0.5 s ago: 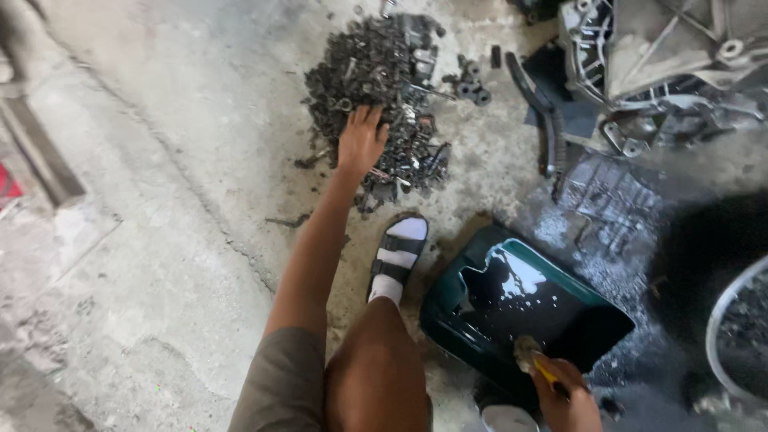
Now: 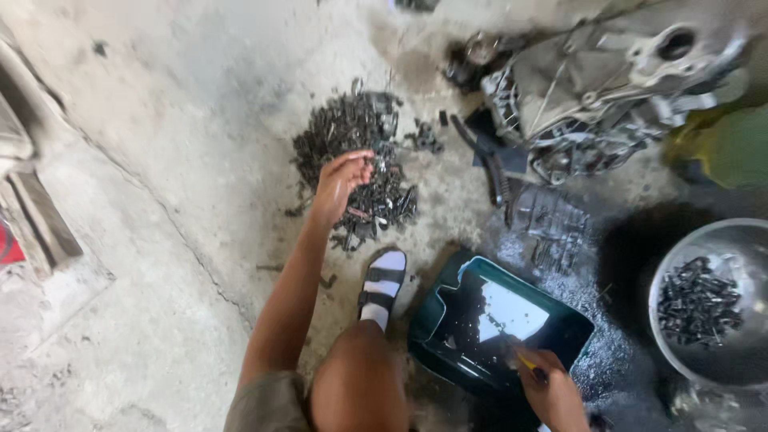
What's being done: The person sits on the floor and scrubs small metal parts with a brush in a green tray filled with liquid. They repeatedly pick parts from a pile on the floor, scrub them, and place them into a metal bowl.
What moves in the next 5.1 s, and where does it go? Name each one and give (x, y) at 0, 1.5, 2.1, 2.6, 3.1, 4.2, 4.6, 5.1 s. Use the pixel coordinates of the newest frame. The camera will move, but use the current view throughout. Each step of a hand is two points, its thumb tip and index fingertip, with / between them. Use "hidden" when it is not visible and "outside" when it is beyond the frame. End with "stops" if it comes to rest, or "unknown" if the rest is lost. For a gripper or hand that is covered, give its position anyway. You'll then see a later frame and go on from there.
yellow-handled brush: (523, 359) (639, 418) outside outside outside outside outside (602, 360)
small metal bolt: (367, 163) (550, 339) (544, 348) (553, 350) (571, 349) (577, 354) (580, 356) (567, 339)
left hand: (361, 158)/(371, 152) (555, 335)/(563, 342) (549, 340)/(559, 343) (552, 343)/(553, 340) (553, 340)/(567, 336) (545, 323)/(557, 332) (574, 346)/(583, 356) (556, 330)/(573, 338)
right hand: (519, 364)/(520, 347) (633, 416)/(647, 387) outside/(648, 409) outside/(655, 428) outside outside/(645, 415) outside (601, 345)/(605, 333)

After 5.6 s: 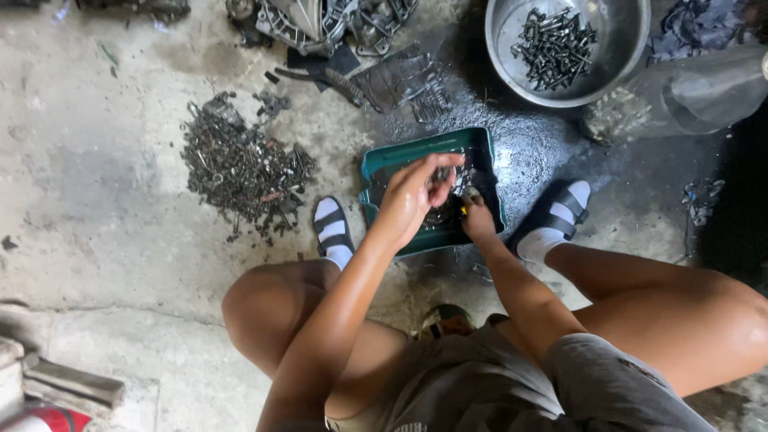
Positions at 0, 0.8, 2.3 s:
yellow-handled brush: (467, 204) (519, 176) (511, 195)
left hand: (435, 163)/(456, 162) (438, 155)/(446, 162) (435, 156)/(438, 167)
right hand: (456, 203)/(454, 176) (505, 187)/(503, 160) (503, 191)/(514, 165)

